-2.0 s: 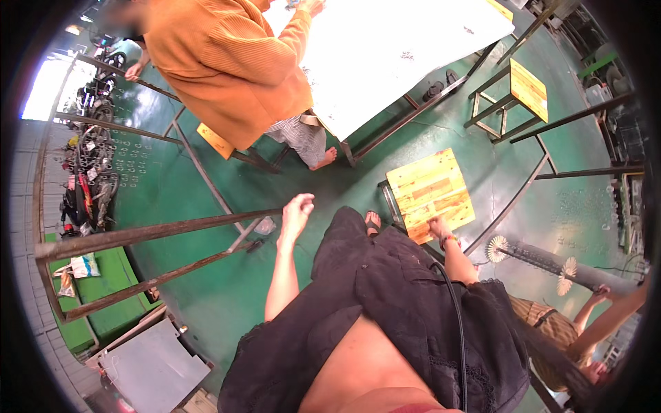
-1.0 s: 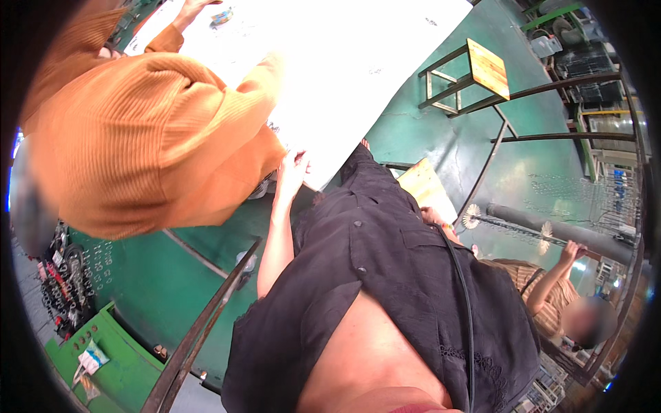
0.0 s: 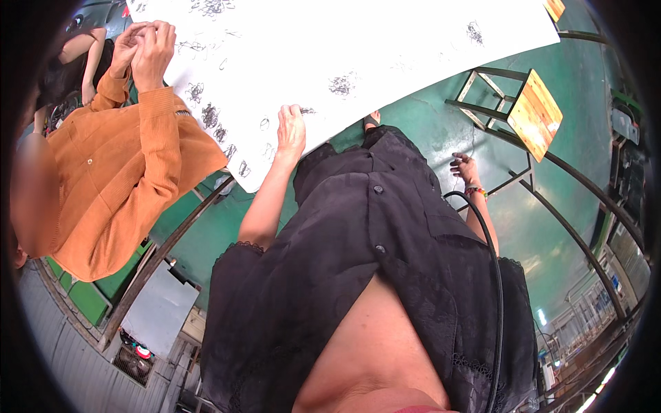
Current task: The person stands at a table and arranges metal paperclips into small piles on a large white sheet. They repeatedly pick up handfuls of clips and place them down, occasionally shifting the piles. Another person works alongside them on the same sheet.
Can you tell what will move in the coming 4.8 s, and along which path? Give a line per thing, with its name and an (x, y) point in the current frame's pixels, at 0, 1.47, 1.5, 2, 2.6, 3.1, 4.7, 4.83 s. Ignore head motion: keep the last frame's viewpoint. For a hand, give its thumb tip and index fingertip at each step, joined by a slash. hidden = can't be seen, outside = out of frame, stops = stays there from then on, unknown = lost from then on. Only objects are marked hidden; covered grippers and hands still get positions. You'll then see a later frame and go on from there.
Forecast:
handful of metal clips: (458, 167) (460, 117) (468, 125) (475, 134) (486, 113) hidden hidden hidden
left hand: (298, 119)/(298, 111) (432, 54)/(436, 43) (435, 55)/(437, 45) (436, 69)/(435, 63) (460, 44)/(457, 39) (475, 80)/(473, 73) (454, 102)/(454, 92) (455, 114)/(458, 103)
right hand: (456, 161)/(453, 154) (471, 102)/(453, 87) (477, 108)/(461, 92) (487, 127)/(479, 113) (493, 100)/(484, 86) (480, 65)/(464, 54) (436, 77)/(423, 56) (445, 68)/(428, 51)

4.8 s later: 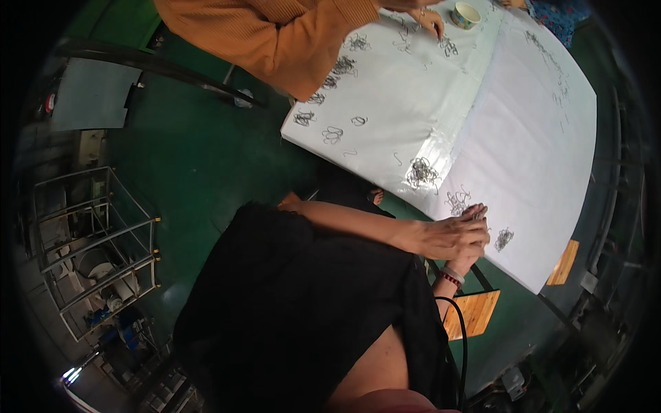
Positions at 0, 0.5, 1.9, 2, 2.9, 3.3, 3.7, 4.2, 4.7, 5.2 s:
handful of metal clips: hidden (464, 209) (449, 190) (447, 184) (389, 135) (364, 121) (384, 114) (420, 150) (423, 159) (427, 165)
small bunch of dark metal clips: (315, 99) (315, 99) (315, 99) (315, 99) (316, 96) (352, 92) hidden hidden hidden hidden
left hand: (468, 250)/(476, 247) (348, 104)/(346, 90) (300, 109)/(300, 96) (307, 108)/(306, 92) (313, 99)/(314, 95) (349, 99)/(349, 90) (364, 97)/(372, 87) (302, 113)/(303, 110) (303, 114)/(303, 109) (302, 104)/(307, 98)
right hand: (481, 225)/(483, 208) (479, 202)/(475, 186) (461, 181)/(457, 168) (459, 176)/(455, 162) (396, 124)/(384, 116) (371, 109)/(357, 104) (391, 101)/(379, 93) (429, 142)/(425, 129) (432, 152)/(428, 138) (435, 158)/(433, 144)

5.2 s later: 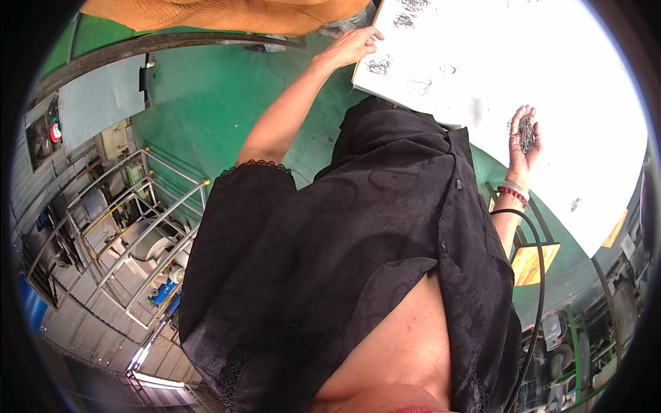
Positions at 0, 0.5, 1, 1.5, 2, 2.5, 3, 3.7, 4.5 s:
left hand: (376, 48)/(379, 40) (381, 56)/(378, 50) (380, 36)/(376, 32) (402, 53)/(402, 45) (370, 56)/(370, 49) (386, 67)/(384, 64) (384, 46)/(380, 41) (408, 59)/(407, 44) (401, 46)/(401, 40)
right hand: (537, 128)/(533, 110) (534, 128)/(532, 111) (532, 128)/(530, 111) (534, 125)/(530, 108) (536, 136)/(532, 120) (536, 129)/(533, 112) (535, 139)/(533, 123) (536, 138)/(533, 124) (538, 132)/(536, 115)

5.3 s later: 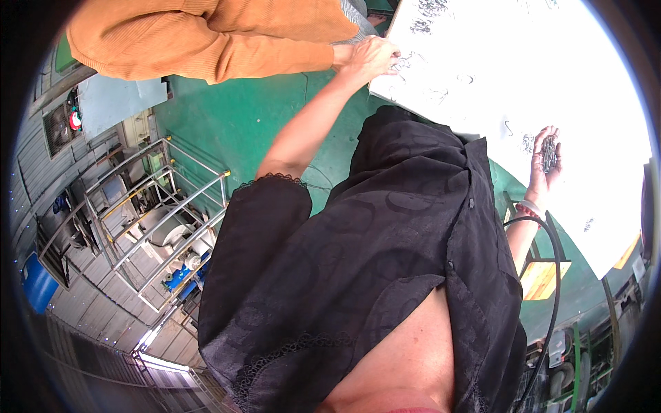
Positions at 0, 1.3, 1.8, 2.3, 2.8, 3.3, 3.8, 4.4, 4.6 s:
left hand: (399, 71)/(393, 59) (409, 45)/(407, 39) (408, 60)/(402, 55) (412, 38)/(411, 32) (403, 55)/(398, 48) (402, 50)/(401, 44) (397, 51)/(394, 44) (394, 49)/(395, 43) (393, 57)/(395, 52)

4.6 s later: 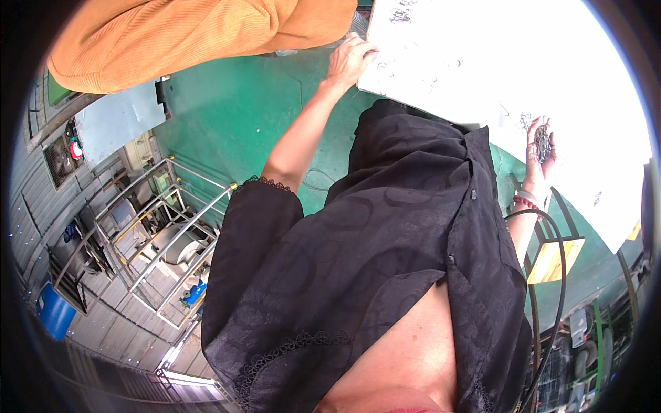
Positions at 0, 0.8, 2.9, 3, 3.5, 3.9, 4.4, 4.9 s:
handful of metal clips: (542, 142) (548, 147) (545, 211) (544, 216) (562, 187) (558, 179) (558, 207) (567, 215)
left hand: (373, 56)/(375, 50) (411, 45)/(412, 36) (553, 140)/(555, 136) (557, 148)/(559, 144) (390, 25)/(395, 14) (382, 27)/(379, 20) (521, 95)/(520, 93) (548, 112)/(545, 107)
right hand: (552, 137)/(549, 120) (558, 142)/(556, 125) (554, 209)/(560, 197) (554, 215)/(560, 203) (573, 185)/(575, 172) (569, 178)/(571, 163) (568, 210)/(572, 195) (576, 214)/(580, 203)

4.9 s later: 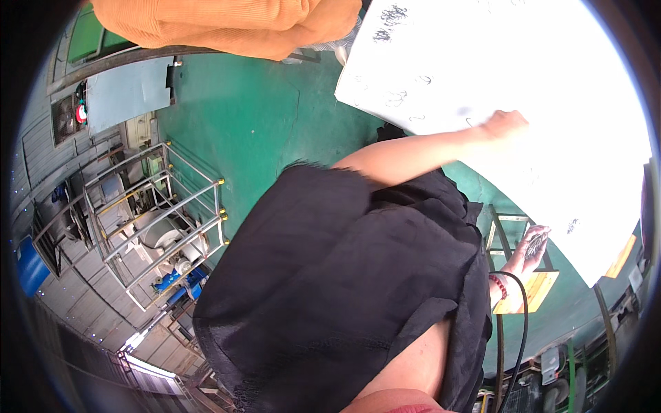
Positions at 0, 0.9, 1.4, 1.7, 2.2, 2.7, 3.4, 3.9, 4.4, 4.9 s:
handful of metal clips: (536, 244) (542, 224) (545, 246) (545, 247) (536, 246) (549, 216) (524, 242) (530, 251) (537, 239) (541, 229)
left hand: (522, 137)/(520, 133) (399, 78)/(394, 73) (431, 72)/(424, 70) (556, 192)/(554, 185) (416, 106)/(407, 107) (359, 102)/(357, 101) (483, 148)/(490, 143) (476, 130)/(472, 126) (412, 91)/(415, 77) (383, 41)/(386, 32)
right hand: (546, 243)/(551, 232) (553, 219)/(557, 208) (555, 242)/(561, 232) (555, 243)/(560, 233) (545, 243)/(550, 232) (559, 211)/(561, 197) (537, 241)/(542, 225) (538, 249)/(541, 237) (548, 236)/(552, 223) (553, 225)/(556, 209)

